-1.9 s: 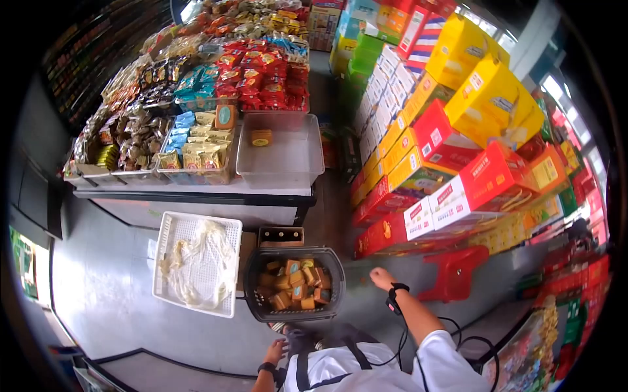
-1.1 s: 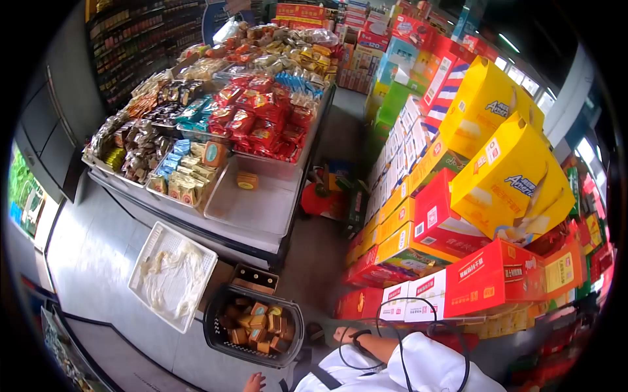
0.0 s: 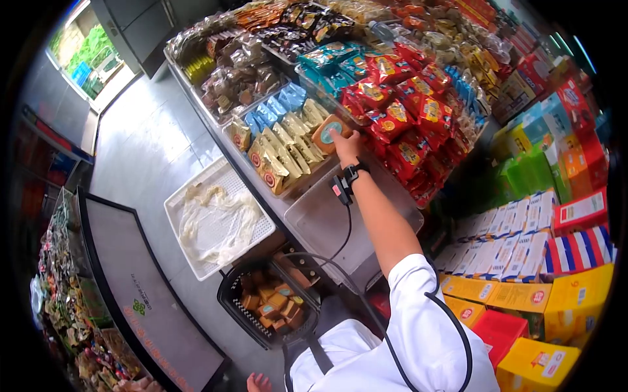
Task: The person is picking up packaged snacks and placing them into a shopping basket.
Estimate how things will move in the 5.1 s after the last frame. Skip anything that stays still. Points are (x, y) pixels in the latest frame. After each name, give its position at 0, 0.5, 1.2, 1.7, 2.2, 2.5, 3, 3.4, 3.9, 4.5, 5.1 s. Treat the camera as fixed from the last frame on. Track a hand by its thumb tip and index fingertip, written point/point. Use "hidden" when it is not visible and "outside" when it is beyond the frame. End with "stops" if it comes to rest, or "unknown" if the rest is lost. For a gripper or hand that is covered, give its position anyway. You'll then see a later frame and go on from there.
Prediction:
brown cracker pack with teal oval label: (332, 134) (297, 184) (287, 296) (285, 290) stops
bunch of gold snack packets: hidden hidden hidden (280, 170) (280, 170) (280, 170) (280, 170) (283, 165) (257, 240) (237, 302) (244, 309)
right hand: (329, 127)/(346, 127) (292, 196)/(302, 181) (274, 299)/(283, 297) (259, 301)/(265, 297) (285, 279)/(282, 277) (290, 206)/(290, 201) (268, 173)/(283, 157) (286, 163)/(293, 157) (258, 256)/(242, 246) (234, 315)/(222, 298) (231, 345)/(217, 321)

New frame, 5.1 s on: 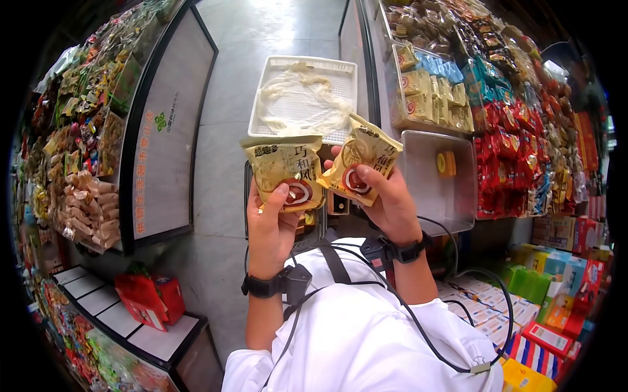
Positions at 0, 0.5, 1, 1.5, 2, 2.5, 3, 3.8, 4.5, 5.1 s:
bunch of gold snack packets: (322, 169) (299, 194) (289, 237) (300, 187) (300, 187) (300, 187) (300, 187) (300, 187) (300, 187) hidden
bunch of gold snack packets: (417, 108) (417, 108) (417, 108) (417, 108) (417, 108) (413, 112) (424, 144) (270, 234) (280, 194) hidden
left hand: (280, 183)/(279, 164) (268, 200)/(264, 182) (284, 230)/(280, 227) (288, 207)/(284, 205) (248, 273)/(250, 274) (266, 292)/(266, 291) (327, 180)/(330, 170) (264, 228)/(265, 230) (240, 240)/(245, 241) (267, 259)/(283, 258)
right hand: (363, 164)/(350, 138) (316, 195)/(314, 173) (293, 233)/(297, 225) (331, 220)/(328, 223) (423, 98)/(439, 95) (422, 105)/(433, 99) (448, 138)/(442, 128) (313, 251)/(316, 241) (396, 161)/(396, 155) (415, 83)/(429, 84)

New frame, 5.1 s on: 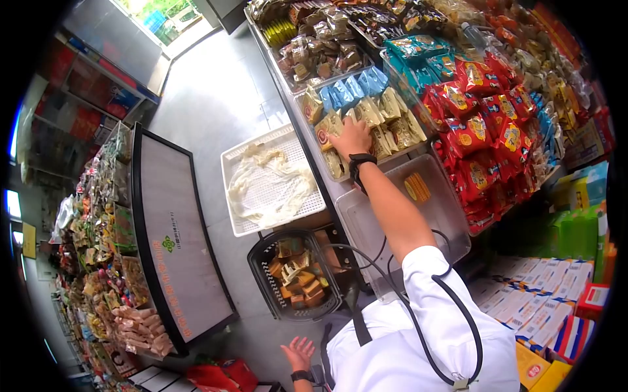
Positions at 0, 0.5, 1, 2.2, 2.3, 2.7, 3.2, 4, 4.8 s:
bunch of gold snack packets: (332, 130) (339, 121) (344, 280) (333, 296) (333, 297) (320, 307) (311, 304) (320, 298) (275, 320)
left hand: (279, 342)/(297, 334) (278, 311)/(293, 300) (313, 277)/(330, 257) (305, 322)/(310, 297) (322, 323)/(312, 303) (329, 324)/(313, 316) (312, 320)/(294, 305) (312, 314)/(299, 297) (274, 333)/(259, 334)
right hand: (329, 132)/(348, 118) (350, 124)/(359, 111) (368, 278)/(354, 262) (355, 287)/(341, 267) (356, 288)/(341, 270) (339, 290)/(326, 278) (329, 294)/(320, 279) (339, 284)/(330, 271) (284, 310)/(275, 295)

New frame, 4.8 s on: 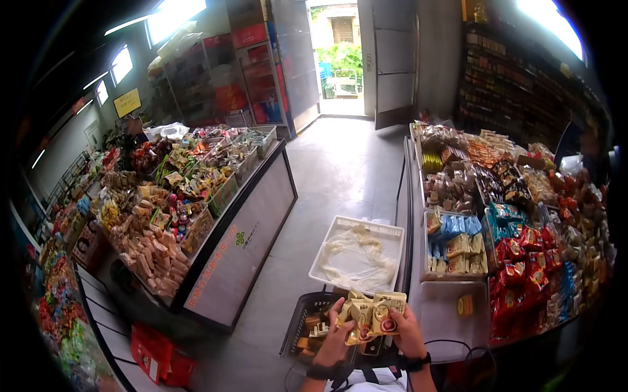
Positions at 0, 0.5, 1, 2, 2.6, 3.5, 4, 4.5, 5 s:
bunch of gold snack packets: (372, 317) (308, 326) (293, 324) (302, 341) (290, 339) (298, 339) (295, 343) stops
left hand: (358, 328)/(357, 319) (304, 339)/(297, 324) (283, 325)/(279, 309) (276, 342)/(285, 326) (258, 340)/(269, 324) (252, 334)/(266, 326) (248, 335)/(272, 327) (256, 343)/(270, 328) (247, 336)/(261, 326)
right hand: (392, 307)/(388, 299) (325, 323)/(326, 311) (310, 326)/(315, 318) (320, 347)/(315, 336) (321, 357)/(314, 329) (330, 352)/(331, 343) (337, 356)/(322, 337) (332, 362)/(326, 343) (332, 359)/(323, 340)

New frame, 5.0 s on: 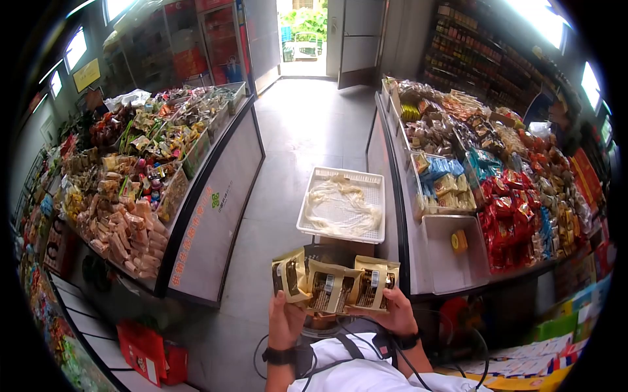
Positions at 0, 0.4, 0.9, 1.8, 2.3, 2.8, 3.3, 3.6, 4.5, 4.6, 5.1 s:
bunch of gold snack packets: (335, 284) (329, 279) (327, 275) (326, 278) (325, 278) (322, 278) (322, 282) (328, 288) (322, 285) stops
left hand: (281, 290)/(292, 275) (281, 286)/(280, 268) (286, 284)/(274, 270) (293, 285)/(276, 267) (288, 287)/(269, 271) (288, 286)/(274, 272) (301, 290)/(288, 275) (314, 299)/(302, 289) (319, 296)/(322, 295) (315, 300)/(319, 299) (295, 339)/(297, 339)
right hand: (387, 288)/(366, 273) (383, 285)/(364, 271) (379, 278)/(363, 266) (373, 287)/(363, 269) (377, 285)/(361, 269) (370, 283)/(356, 269) (357, 284)/(344, 272) (342, 290)/(336, 279) (350, 287)/(350, 292) (362, 276)/(360, 279) (438, 187)/(439, 186)

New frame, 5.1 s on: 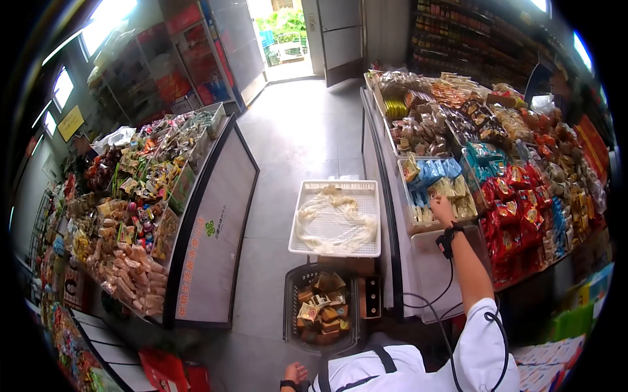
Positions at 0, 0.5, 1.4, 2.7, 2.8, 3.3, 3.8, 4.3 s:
bunch of gold snack packets: (442, 188) (442, 188) (438, 190) (460, 176) (461, 180) (424, 255) (410, 266) (386, 267)
single gold snack packet: hidden hidden hidden (451, 196) (453, 202) (442, 293) (433, 296) (417, 288)
left hand: (295, 360)/(298, 359) (325, 369)/(329, 366) (328, 380)/(329, 378) (333, 348)/(334, 346) (343, 334)/(343, 331) (425, 276)/(423, 266) (417, 283)/(409, 270) (394, 280)/(392, 271)
right hand: (430, 197)/(432, 195) (424, 205)/(429, 195) (436, 190)/(450, 184) (464, 180)/(464, 177) (466, 185)/(464, 180) (443, 259)/(432, 246) (430, 272)/(422, 247) (433, 276)/(426, 257)

